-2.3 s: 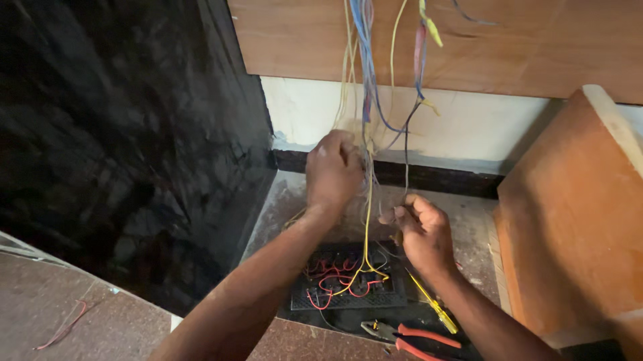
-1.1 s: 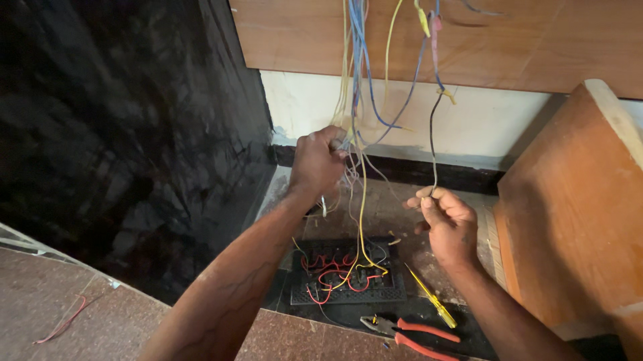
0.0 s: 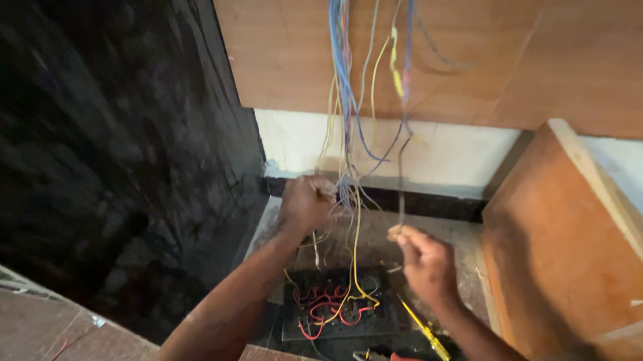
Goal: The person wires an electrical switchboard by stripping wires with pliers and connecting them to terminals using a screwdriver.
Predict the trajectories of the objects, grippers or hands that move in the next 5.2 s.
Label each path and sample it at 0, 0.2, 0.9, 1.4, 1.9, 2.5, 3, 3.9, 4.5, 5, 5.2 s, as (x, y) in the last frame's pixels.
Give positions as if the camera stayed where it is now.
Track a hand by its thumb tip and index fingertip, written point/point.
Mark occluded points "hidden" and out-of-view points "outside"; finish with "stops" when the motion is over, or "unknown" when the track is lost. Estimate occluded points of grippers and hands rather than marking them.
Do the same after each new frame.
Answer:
black wire: (401, 180) (378, 180) (379, 179) (397, 183) (400, 178) (422, 170) (414, 172) (409, 171) (417, 163) (409, 166) (409, 167)
long grey wire: hidden (364, 50) hidden hidden hidden (273, 125) (290, 137) (300, 141) (305, 138) (318, 176) (319, 174)
bundle of blue, grey and yellow wires: (348, 135) (350, 134) (347, 133) (349, 140) (342, 141) (359, 144) stops
left hand: (329, 196)/(333, 189) (337, 198)/(336, 192) (378, 187)/(373, 184) (336, 175)/(337, 170) (317, 165)/(316, 167) (259, 152)/(261, 155) (281, 163)/(283, 167) (293, 168)/(295, 173) (296, 161)/(300, 164) (311, 243)/(312, 246) (302, 267)/(302, 273)
right hand: (402, 238)/(396, 228) (389, 255)/(382, 229) (386, 247)/(370, 233) (391, 240)/(384, 235) (399, 236)/(391, 229) (419, 221)/(412, 219) (409, 223)/(404, 219) (404, 223)/(397, 218) (409, 218)/(403, 214) (401, 218)/(395, 216) (401, 219)/(394, 215)

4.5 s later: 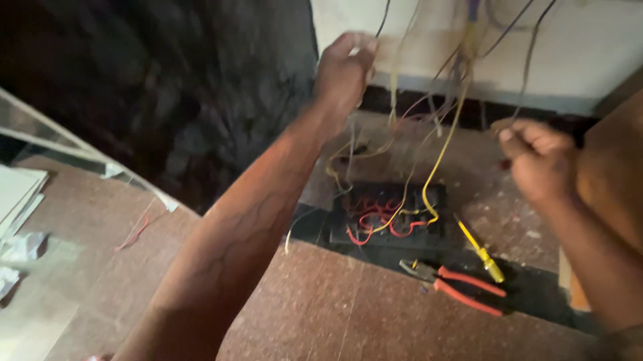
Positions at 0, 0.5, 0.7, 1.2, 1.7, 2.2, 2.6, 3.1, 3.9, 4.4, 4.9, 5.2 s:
black wire: (527, 65) (517, 68) (519, 68) (528, 61) (526, 63) (528, 59) (527, 63) (534, 60) (523, 58) (522, 59) (521, 60) (541, 44)
long grey wire: (385, 18) (390, 77) (389, 77) (397, 71) (418, 75) (386, 57) (395, 58) stops
pale red wire: (412, 108) (412, 108) (412, 108) (412, 108) (412, 108) (412, 108) (412, 108) (412, 108) (412, 108) (406, 114) (408, 116) (419, 132)
left hand: (375, 44)/(378, 50) (371, 156)/(372, 159) (356, 182)/(355, 188) (368, 197)/(368, 201) (377, 211)/(376, 208) (318, 138)/(313, 143) (367, 132)/(364, 131) (348, 128)/(338, 107) (398, 156)/(399, 154) (411, 168)/(412, 160) (408, 174)/(404, 176) (382, 201)/(378, 201)
right hand: (502, 134)/(495, 130) (494, 133)/(485, 130) (494, 134)/(485, 130) (497, 135)/(489, 129) (490, 141)/(480, 136) (494, 141)/(484, 133) (496, 140)/(487, 132) (505, 140)/(496, 132) (501, 137)/(495, 132) (500, 138)/(491, 133) (497, 139)/(487, 134) (512, 123)/(505, 116)

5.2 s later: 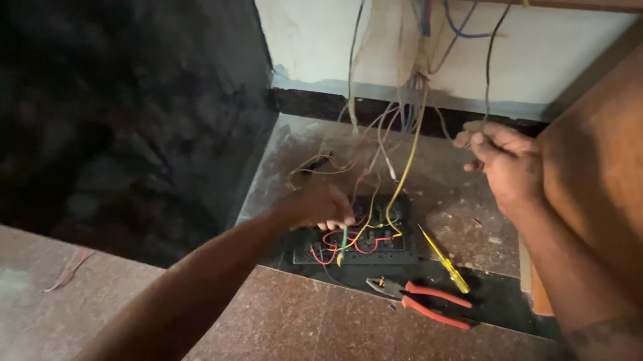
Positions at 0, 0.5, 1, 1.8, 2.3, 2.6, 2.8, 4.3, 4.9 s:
orange-handled pliers: (407, 295) (407, 295) (407, 295) (414, 292) (407, 290) (420, 251) (417, 248) (423, 244) (451, 243)
black wire: (488, 68) (459, 76) stops
pale red wire: (367, 170) (368, 179) (365, 178) (390, 182) (403, 154) (413, 140) (410, 134) (432, 142) (416, 137)
short wire piece with green and yellow tape: (344, 241) (382, 249) (386, 234) (414, 219) (419, 201) hidden hidden hidden hidden
left hand: (351, 220)/(347, 220) (376, 226)/(369, 230) (376, 213)/(365, 224) (392, 228)/(389, 213) (406, 210)/(396, 200) (413, 193)/(414, 190) (398, 185)/(421, 151) (396, 206)/(411, 202) (408, 190)/(409, 183)
right hand: (472, 139)/(465, 131) (417, 202)/(415, 202) (399, 249)/(391, 254) (420, 303)/(421, 276) (411, 305)/(403, 304) (417, 267)/(410, 258) (410, 265)/(406, 248) (420, 250)/(411, 248) (441, 250)/(429, 256)

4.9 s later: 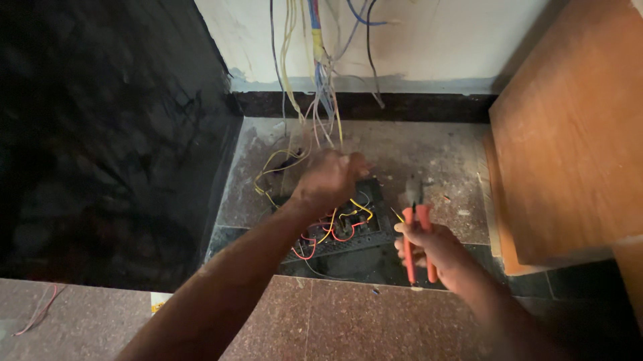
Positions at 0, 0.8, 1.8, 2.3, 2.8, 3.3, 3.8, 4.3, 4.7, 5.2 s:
orange-handled pliers: (416, 216) (392, 207) (386, 204) (384, 206) (398, 201) (380, 272) (374, 280) stops
pale red wire: (316, 135) (326, 138) (321, 137) (319, 139) (311, 132) (311, 121) (309, 126) (308, 128) (296, 128) (296, 128)
left hand: (363, 172)/(363, 165) (364, 176)/(364, 174) (376, 187)/(358, 177) (375, 186)/(361, 176) (370, 173)/(362, 171) (340, 178)/(330, 174) (335, 178)/(342, 173) (342, 174)/(341, 168) (342, 209)/(353, 197) (349, 221)/(346, 212)
right hand: (406, 225)/(397, 232) (389, 219)/(394, 224) (381, 217)/(375, 221) (376, 220)/(372, 227) (393, 207)/(383, 217) (379, 287)/(394, 263) (370, 223)/(372, 220) (414, 223)/(423, 215) (383, 304)/(385, 265) (385, 288)/(389, 272)

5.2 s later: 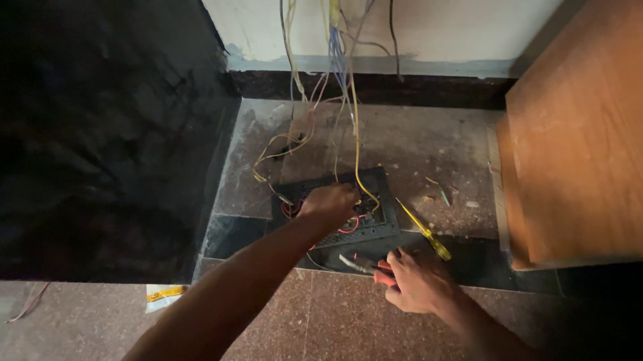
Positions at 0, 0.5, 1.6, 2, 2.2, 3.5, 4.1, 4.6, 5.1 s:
orange-handled pliers: (381, 273) (423, 235) (410, 201) (409, 205) (408, 206) (413, 204) (419, 202) (417, 203) (411, 203)
left hand: (355, 213)/(352, 203) (361, 186)/(361, 190) (373, 173)/(366, 167) (381, 187)/(369, 178) (376, 188)/(367, 175) (374, 190)/(371, 177) (376, 202)/(377, 194) (368, 174)/(373, 170) (374, 179)/(373, 180)
right hand: (391, 284)/(396, 267) (414, 251)/(409, 245) (407, 214)/(401, 214) (411, 222)/(406, 203) (412, 223)/(411, 208) (412, 209)/(402, 209) (417, 209)/(409, 208) (416, 210)/(408, 206) (409, 210)/(404, 211)

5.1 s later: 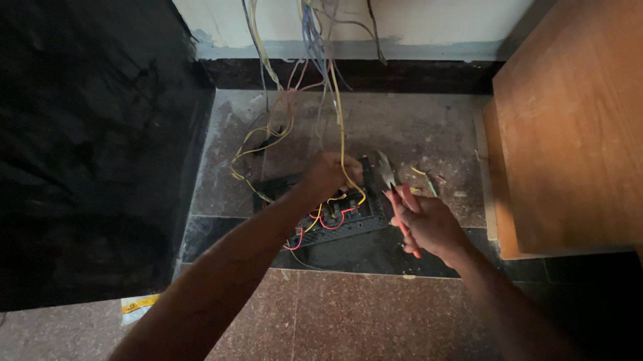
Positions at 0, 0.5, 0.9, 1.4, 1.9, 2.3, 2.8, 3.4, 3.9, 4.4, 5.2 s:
orange-handled pliers: (398, 195) (392, 198) (390, 198) (392, 197) (394, 198) (412, 223) (395, 260) (393, 281) stops
pale red wire: (274, 105) (274, 105) (274, 105) (274, 105) (274, 105) (274, 105) (274, 105) (294, 98) (300, 101) (297, 112) (341, 132)
left hand: (360, 171)/(359, 172) (366, 171)/(359, 161) (366, 171)/(360, 164) (371, 178)/(363, 181) (384, 180)/(365, 178) (371, 166)/(358, 164) (348, 153)/(343, 150) (288, 113)/(278, 116) (301, 117)/(289, 112) (303, 128)/(293, 132) (363, 144)/(362, 146)
right hand: (396, 203)/(391, 203) (389, 208)/(386, 213) (389, 212)/(385, 208) (391, 208)/(403, 219) (392, 197)/(390, 214) (408, 235)/(402, 229) (402, 273)/(417, 265) (394, 222)/(396, 219) (357, 189)/(358, 176) (358, 177)/(357, 178) (369, 168)/(364, 163)

